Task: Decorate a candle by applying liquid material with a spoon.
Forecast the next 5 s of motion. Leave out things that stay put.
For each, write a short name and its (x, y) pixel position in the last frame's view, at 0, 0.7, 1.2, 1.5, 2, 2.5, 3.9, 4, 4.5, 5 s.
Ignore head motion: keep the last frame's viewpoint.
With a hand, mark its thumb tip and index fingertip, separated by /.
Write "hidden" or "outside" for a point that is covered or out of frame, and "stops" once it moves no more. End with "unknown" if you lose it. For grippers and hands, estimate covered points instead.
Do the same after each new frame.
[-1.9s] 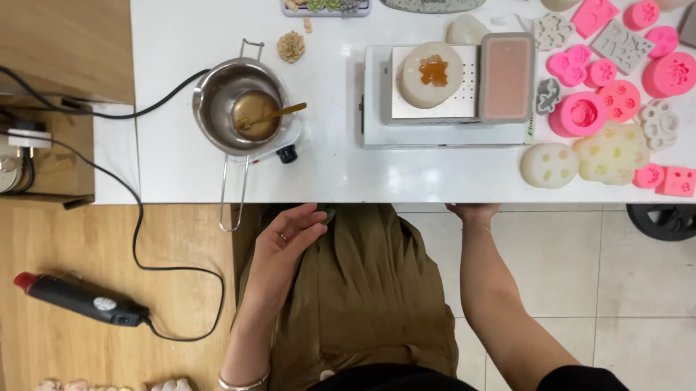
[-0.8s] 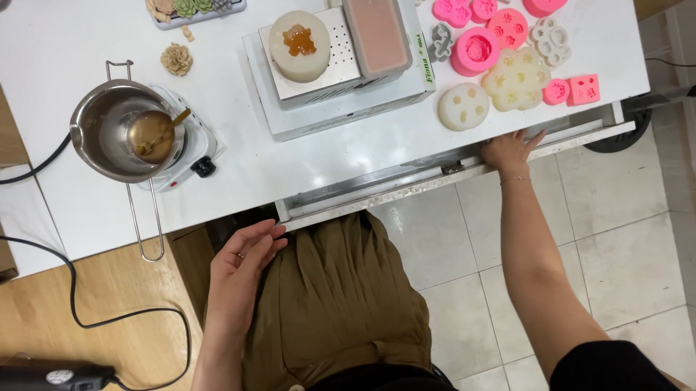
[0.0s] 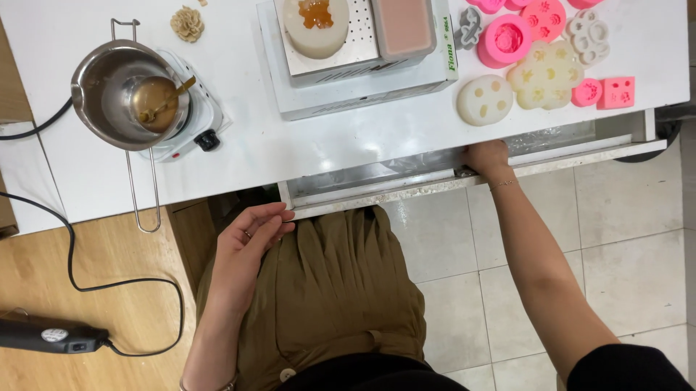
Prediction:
translucent plastic piping bag: hidden hidden hidden hidden (355, 298) (308, 222) (319, 195) (317, 194) (321, 189) (312, 190)
translucent disposable glove: hidden hidden hidden hidden hidden hidden (482, 204) (487, 164) (456, 163) (437, 186)
left hand: (273, 221)/(282, 207) (276, 219)/(288, 206) (295, 221)/(302, 211) (295, 219)/(303, 209) (310, 242)/(333, 230) (317, 233)/(291, 238) (290, 224)/(291, 211) (288, 225)/(289, 214) (289, 222)/(290, 212) (283, 219)/(288, 200)
right hand: (462, 146)/(466, 134) (440, 169)/(442, 168) (438, 150)/(446, 145) (452, 166)/(448, 162) (363, 233)/(355, 234) (424, 142)/(434, 118) (459, 149)/(455, 144) (424, 149)/(426, 141) (405, 145)/(409, 138) (420, 151)/(424, 156)

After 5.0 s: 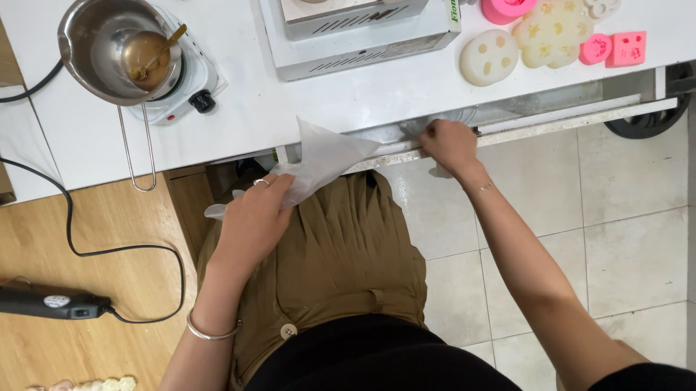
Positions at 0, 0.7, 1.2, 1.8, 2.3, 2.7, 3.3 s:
translucent plastic piping bag: (321, 161) (406, 140) (391, 136) (363, 147) (363, 147) (363, 147) hidden
translucent disposable glove: hidden (527, 140) (501, 149) (476, 162) (393, 171) stops
translucent disposable glove: (440, 169) (522, 201) (511, 213) (498, 216) (417, 201) (411, 194) (413, 192)
left hand: (284, 201)/(289, 181) (386, 155)/(410, 147) (372, 162)/(361, 146) (370, 178)/(359, 143) (374, 171)/(361, 133) (338, 182)/(332, 180) (318, 180)/(316, 153)
right hand: (423, 134)/(428, 139) (567, 151)/(556, 152) (546, 157)/(531, 132) (532, 155)/(511, 149) (404, 167)/(392, 142) (404, 162)/(409, 129) (408, 154)/(404, 141)

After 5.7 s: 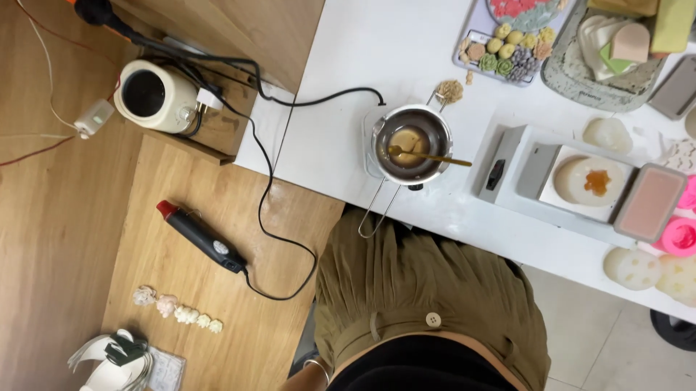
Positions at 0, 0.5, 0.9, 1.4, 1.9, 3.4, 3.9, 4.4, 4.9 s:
translucent disposable glove: hidden hidden hidden (507, 318) (440, 278) (493, 297) (459, 281) (419, 303) (401, 275)
translucent disposable glove: hidden hidden hidden (467, 289) hidden (440, 243) stops

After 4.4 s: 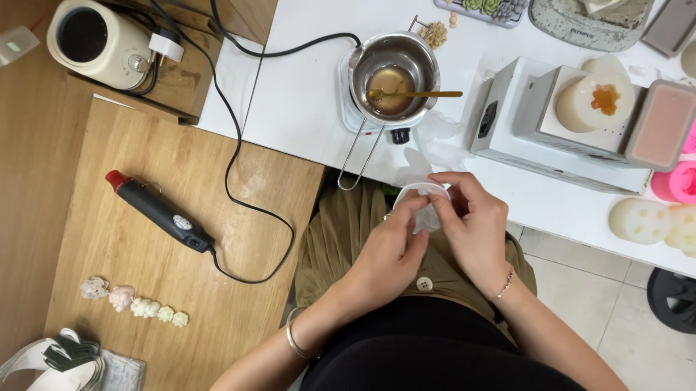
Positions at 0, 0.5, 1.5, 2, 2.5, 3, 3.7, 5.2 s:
translucent disposable glove: (421, 201) (399, 177) (274, 130) (258, 112) (252, 98) (277, 98) (251, 69) (277, 99)
left hand: (427, 232)/(429, 202) (399, 198)/(410, 185) (280, 143)/(282, 120) (253, 127)/(275, 112) (225, 133)/(246, 89) (251, 130)/(266, 92) (194, 49)/(236, 7) (274, 85)/(273, 65)
right hand: (435, 193)/(435, 177) (409, 206)/(406, 189) (294, 193)/(297, 190) (271, 188)/(274, 183) (316, 134)/(314, 125) (317, 142)/(316, 127) (341, 77)/(344, 64) (302, 171)/(307, 167)

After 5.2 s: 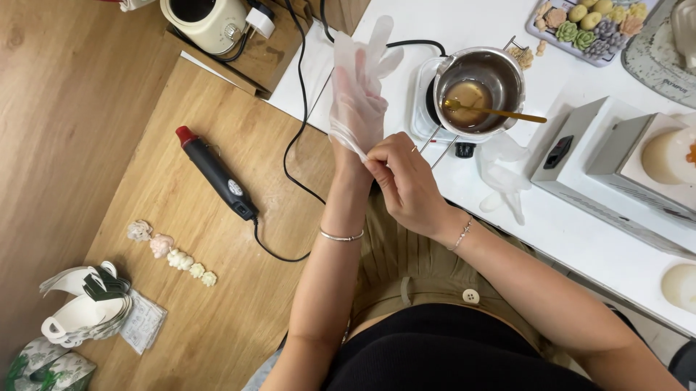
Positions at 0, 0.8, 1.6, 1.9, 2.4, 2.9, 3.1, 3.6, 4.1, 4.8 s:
translucent disposable glove: (359, 92) (378, 122) (351, 110) (351, 100) (339, 75) (354, 69) (367, 68) (351, 75) (347, 85) (338, 184)
left hand: (358, 79)/(358, 60) (340, 82)/(391, 60) (304, 98)/(339, 55) (321, 86)/(343, 53) (306, 46)/(336, 18) (358, 52)/(352, 25) (362, 27)/(367, 4) (303, 21)/outside (263, 32)/outside (262, 116)/(255, 183)
right hand: (368, 166)/(374, 163) (437, 71)/(425, 70) (347, 188)/(356, 160) (352, 170)/(357, 166) (345, 174)/(352, 171) (349, 125)/(355, 122) (348, 135)/(352, 140) (339, 177)/(338, 177) (352, 191)/(374, 176) (522, 195)/(541, 187)

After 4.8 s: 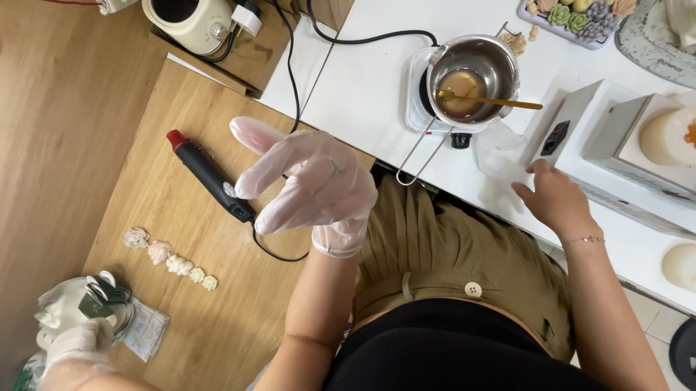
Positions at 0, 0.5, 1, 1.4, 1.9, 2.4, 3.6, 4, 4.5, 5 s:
translucent disposable glove: (321, 185) (360, 206) (426, 201) (388, 222) (291, 227) (268, 191) (382, 177) (391, 191) (336, 191) (321, 173)
translucent disposable glove: (501, 157) (502, 155) (617, 250) (522, 195) (361, 159) (331, 147) (380, 97) (395, 107) (417, 115) (426, 114)
left hand: (238, 120)/(233, 191) (302, 165)/(405, 212) (519, 244)/(538, 122) (452, 177)/(467, 180) (319, 143)/(336, 191) (299, 125)/(290, 137) (438, 123)/(402, 111) (425, 144)/(412, 142) (352, 121)/(357, 141) (341, 107)/(348, 108)
right hand: (514, 180)/(533, 171) (499, 181)/(514, 176) (594, 246)/(565, 235) (609, 110)/(569, 94) (359, 120)/(365, 125) (371, 116)/(367, 95) (404, 62)/(375, 79) (409, 84)/(398, 67) (448, 69)/(406, 68) (477, 79)/(431, 48)

